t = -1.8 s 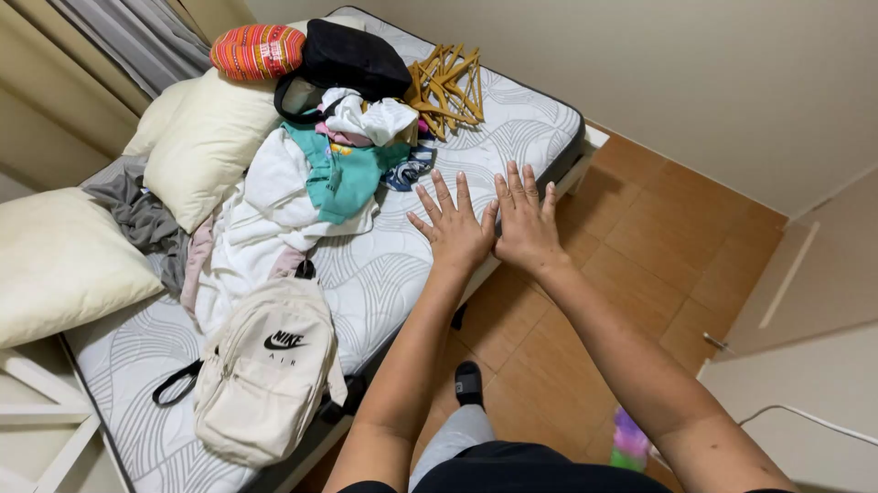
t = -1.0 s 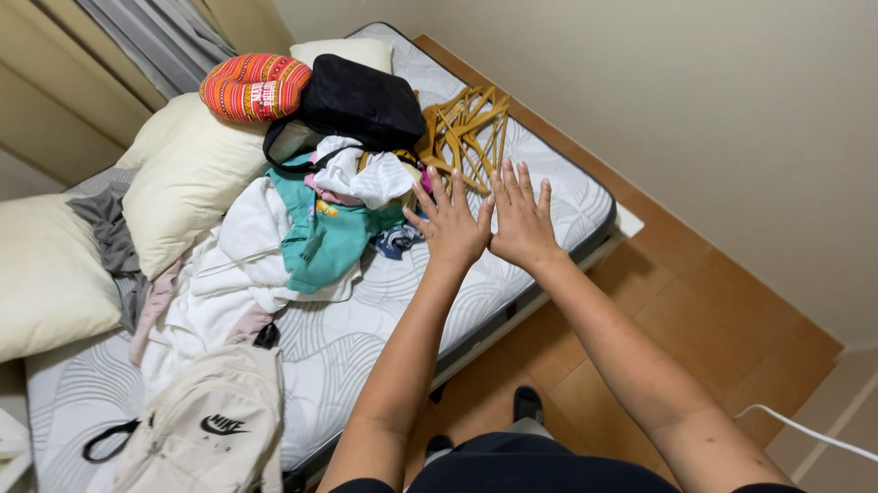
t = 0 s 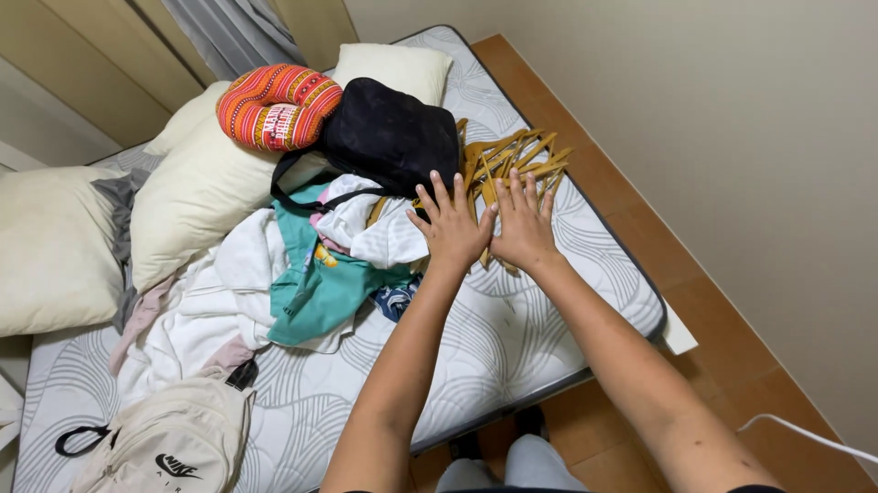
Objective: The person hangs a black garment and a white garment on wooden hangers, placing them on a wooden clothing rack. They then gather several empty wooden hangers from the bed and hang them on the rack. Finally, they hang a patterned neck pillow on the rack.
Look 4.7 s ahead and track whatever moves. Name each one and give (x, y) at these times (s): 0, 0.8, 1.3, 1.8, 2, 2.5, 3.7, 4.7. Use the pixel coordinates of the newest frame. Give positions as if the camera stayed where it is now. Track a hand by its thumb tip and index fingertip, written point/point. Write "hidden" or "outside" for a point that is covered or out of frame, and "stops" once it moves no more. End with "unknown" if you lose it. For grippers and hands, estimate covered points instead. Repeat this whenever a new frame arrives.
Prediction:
black backpack: (391, 137) (391, 137) (391, 137) (391, 137) (391, 137) (392, 110) (461, 207) (453, 286)
wooden hanger: hidden (506, 139) (491, 135) (503, 155) (496, 152) (451, 93) (432, 54) (486, 231)
left hand: (495, 206)/(456, 174) (481, 162)/(450, 144) (484, 171)/(453, 154) (456, 130)/(428, 126) (454, 126)/(426, 122) (400, 101)/(382, 108) (420, 162)/(406, 150) (456, 254)/(435, 235)
right hand: (490, 224)/(501, 177) (476, 173)/(483, 145) (485, 183)/(484, 163) (490, 190)/(500, 178) (484, 189)/(492, 174) (438, 130)/(441, 107) (431, 105)/(433, 80) (466, 234)/(470, 219)

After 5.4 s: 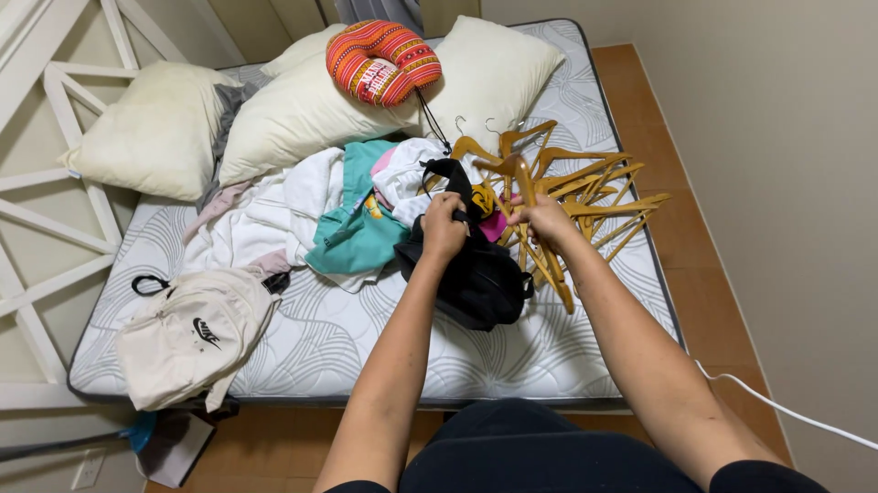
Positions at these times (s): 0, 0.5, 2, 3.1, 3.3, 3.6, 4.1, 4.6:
black backpack: (473, 271) (471, 270) (453, 271) (485, 283) (493, 287) (487, 283) (479, 282) (482, 288)
wooden hanger: (535, 219) (526, 231) (491, 199) (494, 188) (490, 189) (490, 191) (504, 201) (502, 211)
left hand: (461, 217)/(464, 212) (454, 209)/(454, 206) (514, 255)/(487, 235) (512, 268)/(506, 240) (522, 272)/(514, 237) (510, 241)/(509, 226) (519, 257)/(526, 227) (516, 266)/(513, 248)
right hand: (518, 213)/(512, 201) (515, 243)/(503, 233) (475, 203)/(474, 198) (484, 179)/(478, 191) (481, 180)/(476, 186) (482, 181)/(481, 194) (496, 177)/(492, 194) (496, 187)/(491, 200)

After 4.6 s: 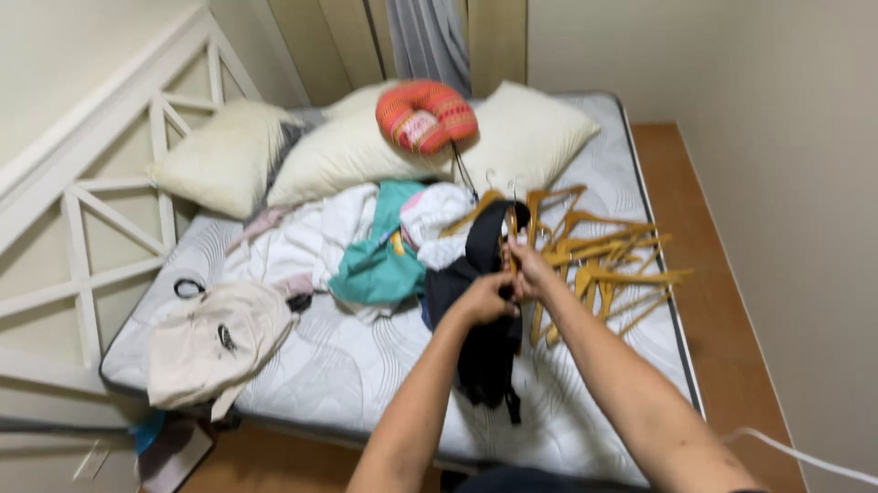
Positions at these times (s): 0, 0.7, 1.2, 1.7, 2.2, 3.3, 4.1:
black backpack: (483, 333) (488, 337) (479, 322) (478, 325) (472, 332) (469, 320) (473, 307)
wooden hanger: (514, 260) (516, 248) (507, 272) (519, 295) (517, 306) (506, 313) (450, 255)
left hand: (517, 316)/(516, 297) (516, 317)/(532, 306) (479, 256)/(481, 240) (482, 256)/(437, 224) (474, 265)/(450, 230) (478, 229)/(482, 197) (451, 248)/(437, 214)
right hand: (511, 236)/(505, 248) (514, 215)/(505, 215) (504, 254)/(499, 263) (503, 287)/(504, 291) (505, 307)/(503, 306) (463, 249)/(461, 237) (441, 225)/(443, 220)

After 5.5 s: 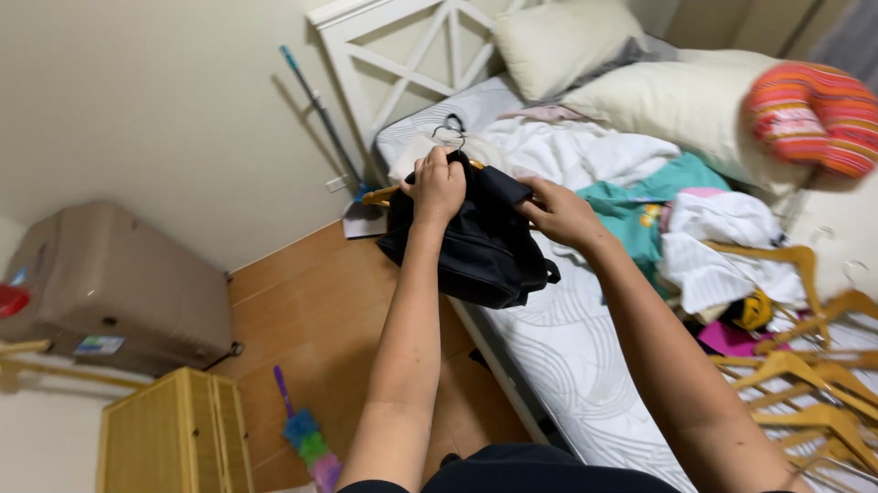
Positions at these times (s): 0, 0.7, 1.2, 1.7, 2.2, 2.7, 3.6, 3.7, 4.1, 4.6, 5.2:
black backpack: (477, 240) (322, 273) (186, 310) (86, 357) outside outside outside outside outside outside outside
wooden hanger: (453, 178) (265, 220) (112, 263) outside outside outside outside outside outside outside outside
left hand: (453, 161)/(451, 159) (261, 202)/(261, 193) (137, 241)/(63, 248) (33, 271)/outside outside outside outside outside outside outside outside
right hand: (521, 206)/(514, 185) (355, 221)/(342, 197) (201, 255)/(193, 235) (78, 290)/(78, 271) outside outside outside outside outside outside outside

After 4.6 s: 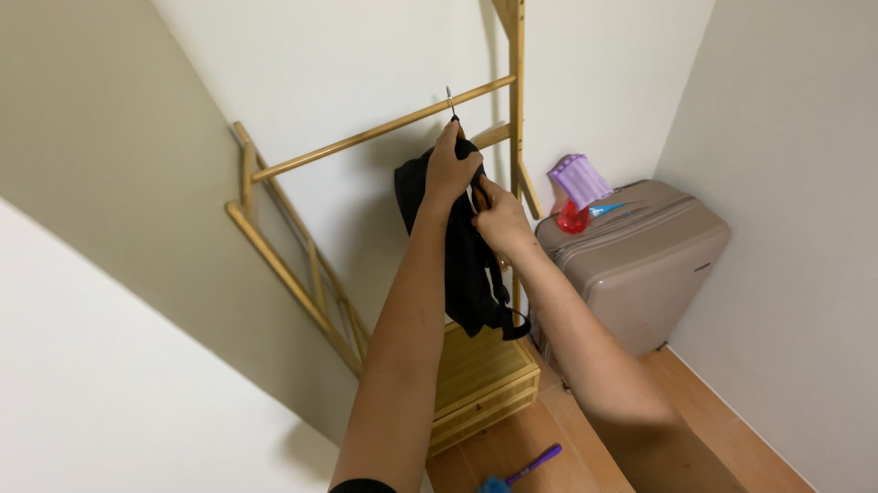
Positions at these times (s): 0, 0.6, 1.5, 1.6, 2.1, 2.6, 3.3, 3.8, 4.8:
black backpack: (456, 236) (471, 223) (476, 222) (476, 220) (466, 210) (461, 211) (461, 211) (461, 211) hidden
wooden hanger: (477, 189) (503, 181) (502, 185) (502, 185) (502, 180) (498, 190) (498, 190) (498, 190) hidden
left hand: (477, 154)/(452, 121) (504, 151)/(482, 120) (507, 151)/(481, 129) (503, 152)/(478, 130) (504, 152)/(473, 135) (504, 165)/(471, 141) (504, 237)/(470, 192) (570, 357)/(546, 292) unknown
right hand: (480, 219)/(483, 174) (512, 207)/(505, 170) (509, 204)/(519, 169) (507, 206)/(518, 169) (497, 211)/(520, 168) (495, 207)/(512, 156) (486, 276)/(516, 217) (541, 385)/(597, 338) unknown

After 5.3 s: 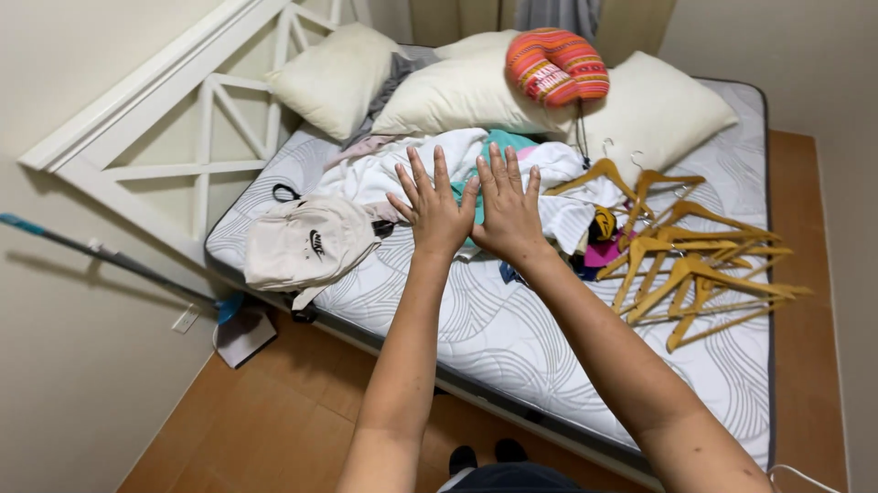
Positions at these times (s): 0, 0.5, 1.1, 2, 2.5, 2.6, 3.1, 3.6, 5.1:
white Nike backpack: (310, 244) (310, 244) (310, 244) (310, 244) (308, 238) (315, 240) (394, 245) (534, 258) (624, 238)
left hand: (477, 183)/(438, 150) (489, 173)/(453, 143) (345, 194)/(314, 181) (339, 240)/(308, 233) (324, 233)/(321, 235) (330, 230)/(327, 232) (423, 211)/(406, 214) (547, 226)/(533, 233) (616, 190)/(619, 178)
right hand: (467, 212)/(484, 157) (479, 198)/(494, 150) (349, 220)/(343, 181) (335, 241)/(337, 217) (343, 230)/(362, 216) (348, 223)/(377, 209) (425, 211)/(437, 214) (550, 205)/(558, 213) (593, 176)/(591, 180)

